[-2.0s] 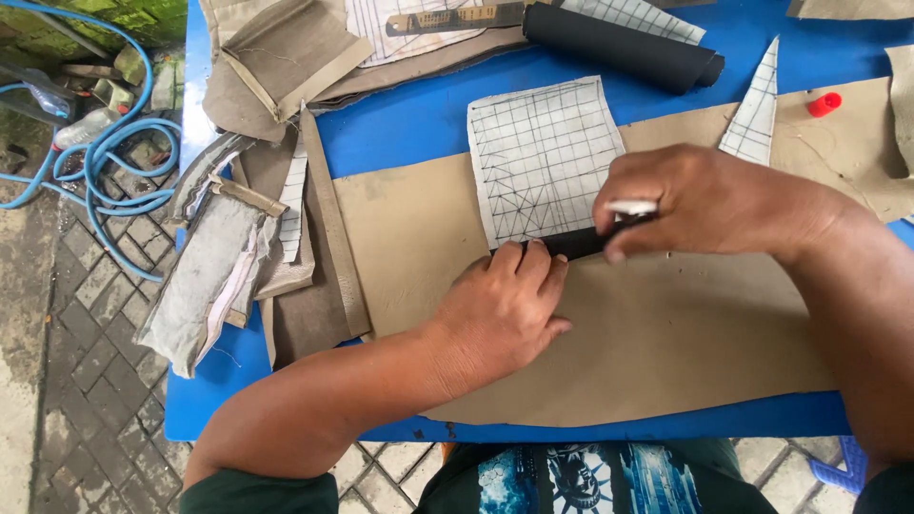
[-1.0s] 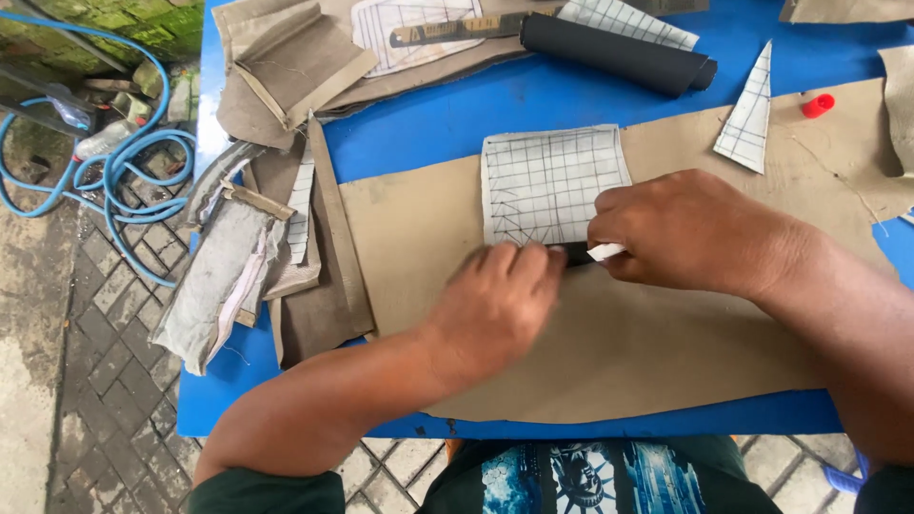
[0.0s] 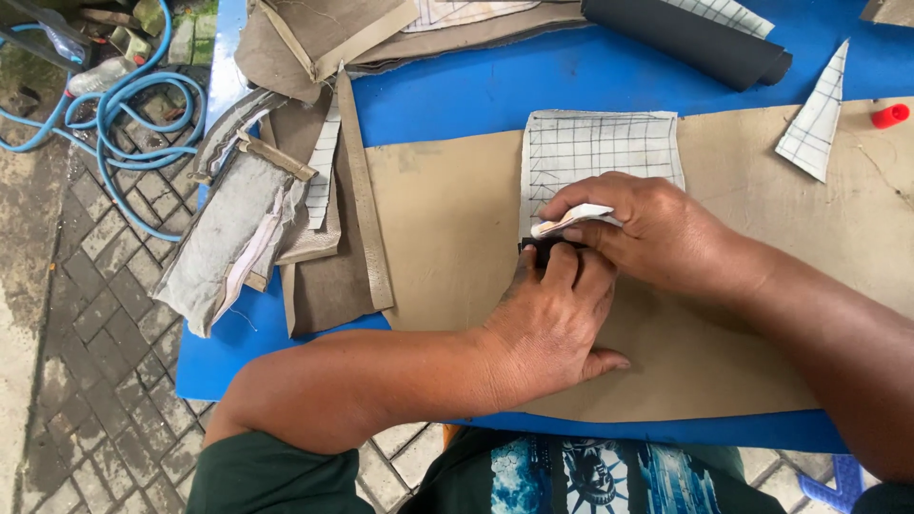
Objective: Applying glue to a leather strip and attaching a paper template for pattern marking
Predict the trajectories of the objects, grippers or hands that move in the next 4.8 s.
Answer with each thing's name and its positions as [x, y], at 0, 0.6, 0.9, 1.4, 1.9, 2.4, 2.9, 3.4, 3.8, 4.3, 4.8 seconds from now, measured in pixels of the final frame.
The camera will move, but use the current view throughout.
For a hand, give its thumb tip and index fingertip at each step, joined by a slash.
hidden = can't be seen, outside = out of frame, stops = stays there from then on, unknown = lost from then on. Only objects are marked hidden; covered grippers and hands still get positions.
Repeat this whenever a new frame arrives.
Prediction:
black leather sheet with white grid backing: [600, 168] [609, 190] [605, 189] [600, 174] [600, 202] [587, 206] [581, 206] [606, 205] [610, 194] [605, 188] [573, 194]
white glue tube: [574, 218] [722, 177] [667, 228] [664, 192] [662, 227] [631, 188] [612, 211] [669, 209] [664, 184] [670, 150] [559, 166]
left hand: [628, 366]/[591, 270] [610, 335]/[613, 254] [572, 267]/[611, 249] [559, 227]/[580, 217] [612, 333]/[608, 249] [625, 373]/[604, 249] [622, 372]/[599, 251] [592, 311]/[607, 247] [576, 183]/[586, 193] [620, 327]/[602, 217] [612, 323]/[598, 219]
right hand: [575, 224]/[547, 216] [718, 204]/[710, 200] [663, 282]/[667, 247] [660, 219]/[664, 190] [668, 274]/[665, 233] [606, 206]/[601, 189] [589, 234]/[587, 219] [675, 229]/[646, 226] [654, 212]/[642, 175] [638, 158]/[621, 138] [548, 172]/[548, 147]

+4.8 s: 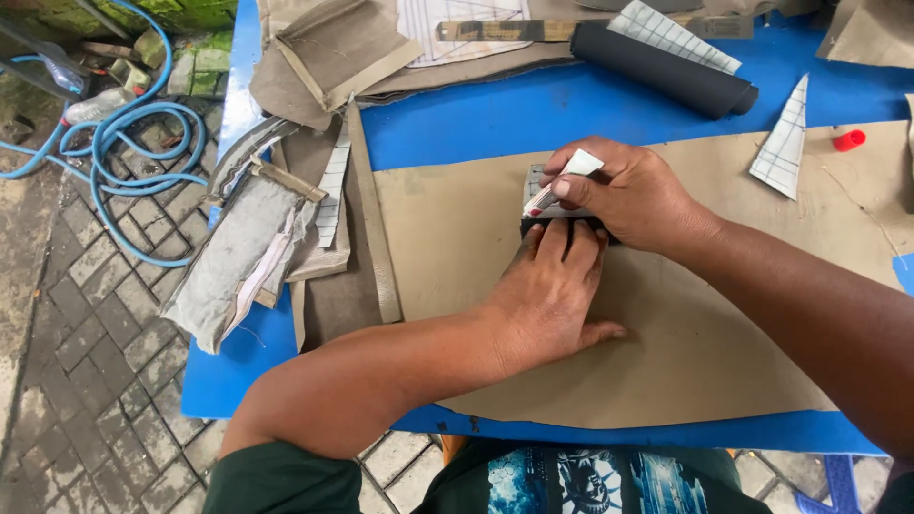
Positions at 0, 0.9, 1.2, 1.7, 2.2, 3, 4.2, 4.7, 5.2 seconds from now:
black leather sheet with white grid backing: [574, 208] [607, 199] [609, 192] [606, 191] [597, 196] [598, 203] [612, 206] [606, 217] [600, 218]
white glue tube: [561, 183] [667, 195] [671, 160] [686, 116] [577, 147] [638, 187] [676, 180] [675, 172] [661, 168]
left hand: [614, 329]/[598, 231] [576, 207]/[590, 187] [584, 238]/[585, 192] [603, 265]/[582, 193] [587, 262]/[572, 203] [586, 263]/[579, 199] [580, 249]/[592, 207] [577, 242]/[601, 202] [556, 244]/[603, 218]
right hand: [552, 188]/[551, 165] [646, 210]/[635, 196] [649, 185]/[655, 156] [679, 103]/[670, 98] [561, 161]/[557, 152] [625, 191]/[641, 190] [658, 209]/[640, 192] [652, 201]/[638, 182] [642, 157]/[633, 156]

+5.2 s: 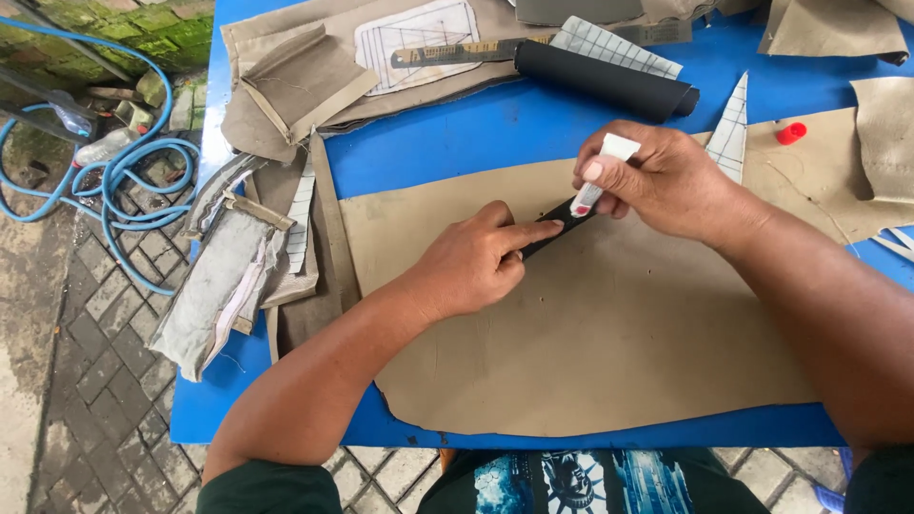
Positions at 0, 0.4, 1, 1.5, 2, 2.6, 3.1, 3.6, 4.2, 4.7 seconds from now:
black leather sheet with white grid backing: [551, 226] [553, 223] [552, 223] [551, 223] [542, 226] [540, 238] [537, 202] [551, 232] [567, 250] [570, 258]
white glue tube: [601, 174] [610, 164] [608, 166] [602, 175] [613, 170] [589, 242] [576, 235] [616, 278] [609, 300] [634, 139]
left hand: [512, 254]/[555, 225] [510, 252]/[548, 221] [509, 254]/[543, 219] [509, 254]/[539, 216] [523, 261]/[539, 208] [491, 212]/[502, 173] [535, 254]/[529, 194] [544, 331]/[546, 276] [547, 362]/[568, 312] [548, 336]/[552, 358]
right hand: [581, 165]/[575, 164] [590, 153]/[587, 157] [587, 154]/[583, 159] [577, 166]/[576, 169] [585, 164]/[584, 168] [585, 272]/[583, 232] [570, 245]/[591, 224] [618, 331]/[592, 281] [611, 343]/[586, 307] [611, 146]/[632, 137]

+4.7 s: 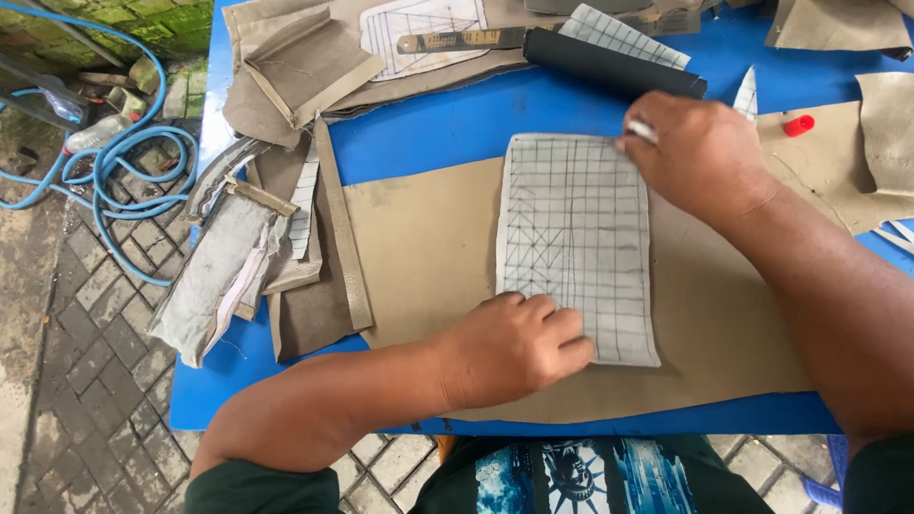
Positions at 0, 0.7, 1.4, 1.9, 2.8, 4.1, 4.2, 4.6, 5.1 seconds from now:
black leather sheet with white grid backing: [577, 248] [568, 217] [548, 210] [552, 208] [554, 208] [551, 194] [552, 194] [544, 195] [552, 192]
white glue tube: [643, 131] [626, 126] [555, 274] [524, 307] [634, 245] [608, 234] [608, 234] [566, 214] [525, 243]
left hand: [555, 325]/[559, 347] [554, 275]/[578, 282] [507, 318]/[521, 280] [498, 303]/[511, 288] [510, 324]/[532, 273] [531, 261]/[537, 267] [563, 308]/[582, 276] [589, 390]/[572, 284] [595, 395]/[575, 282]
right hand: [619, 138]/[640, 129] [598, 140]/[608, 111] [555, 296]/[539, 275] [514, 329]/[498, 310] [638, 270]/[641, 285] [608, 261]/[617, 233] [608, 261]/[616, 231] [546, 243]/[534, 219] [522, 241]/[512, 239]

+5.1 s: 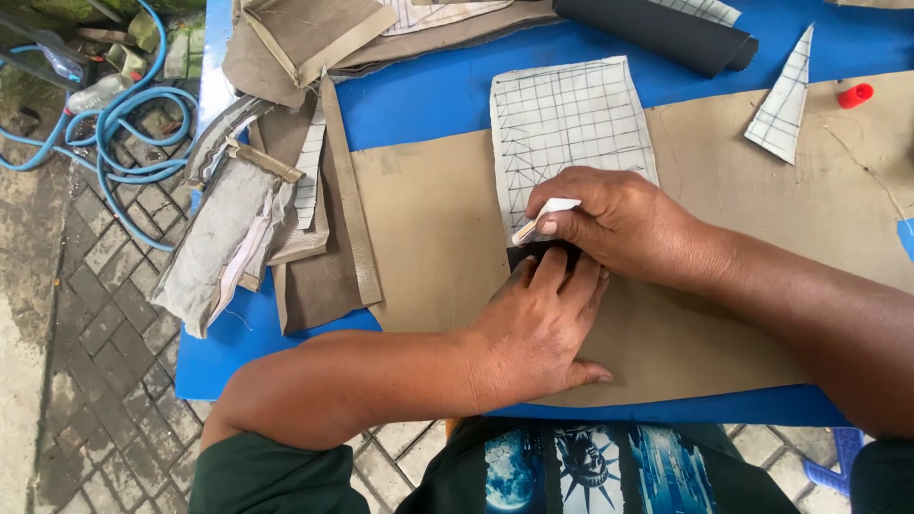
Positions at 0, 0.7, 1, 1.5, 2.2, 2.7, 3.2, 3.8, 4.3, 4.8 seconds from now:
black leather sheet with white grid backing: [577, 163] [580, 165] [584, 166] [579, 149] [584, 178] [579, 176] [584, 178] [584, 176] [582, 161] [592, 203]
white glue tube: [546, 218] [658, 172] [645, 222] [654, 164] [631, 224] [586, 191] [615, 199] [638, 227] [633, 195] [649, 245]
left hand: [613, 381]/[597, 262] [609, 330]/[618, 247] [604, 300]/[618, 245] [541, 195]/[552, 203] [590, 355]/[590, 255] [610, 362]/[594, 254] [604, 360]/[598, 256] [584, 291]/[601, 233] [533, 210]/[549, 229] [591, 304]/[598, 262]
right hand: [542, 215]/[530, 214] [641, 183]/[663, 206] [647, 285]/[622, 242] [633, 209]/[652, 155] [630, 257]/[614, 244] [570, 206]/[561, 187] [598, 218]/[589, 212] [648, 262]/[621, 235] [656, 202]/[618, 190] [663, 255]/[646, 252]

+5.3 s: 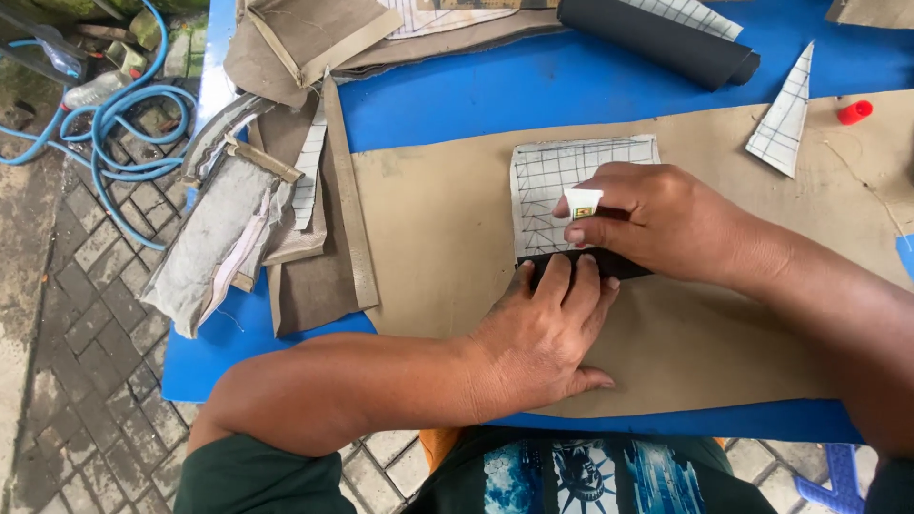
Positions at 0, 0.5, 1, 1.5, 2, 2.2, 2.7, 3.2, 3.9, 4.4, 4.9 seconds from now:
black leather sheet with white grid backing: [586, 223] [578, 206] [592, 207] [588, 192] [593, 208] [600, 211] [584, 215] [601, 207] [593, 195] stops
white glue tube: [583, 208] [604, 210] [639, 211] [634, 194] [639, 228] [624, 168] [552, 214] [689, 176] [629, 174] [626, 101] [645, 119]
left hand: [613, 386]/[610, 279] [611, 383]/[609, 277] [592, 300]/[615, 246] [552, 220]/[558, 237] [601, 320]/[604, 241] [613, 357]/[600, 248] [620, 373]/[585, 249] [581, 287]/[598, 244] [592, 274]/[593, 218] [592, 277]/[595, 223] [587, 281]/[585, 229]
right hand: [573, 237]/[559, 209] [586, 243]/[582, 225] [652, 229]/[631, 233] [636, 216]/[629, 195] [661, 254]/[652, 230] [651, 181]/[620, 175] [561, 221]/[545, 204] [686, 191]/[691, 179] [631, 200]/[636, 184] [604, 114]/[606, 122] [614, 155]/[606, 125]

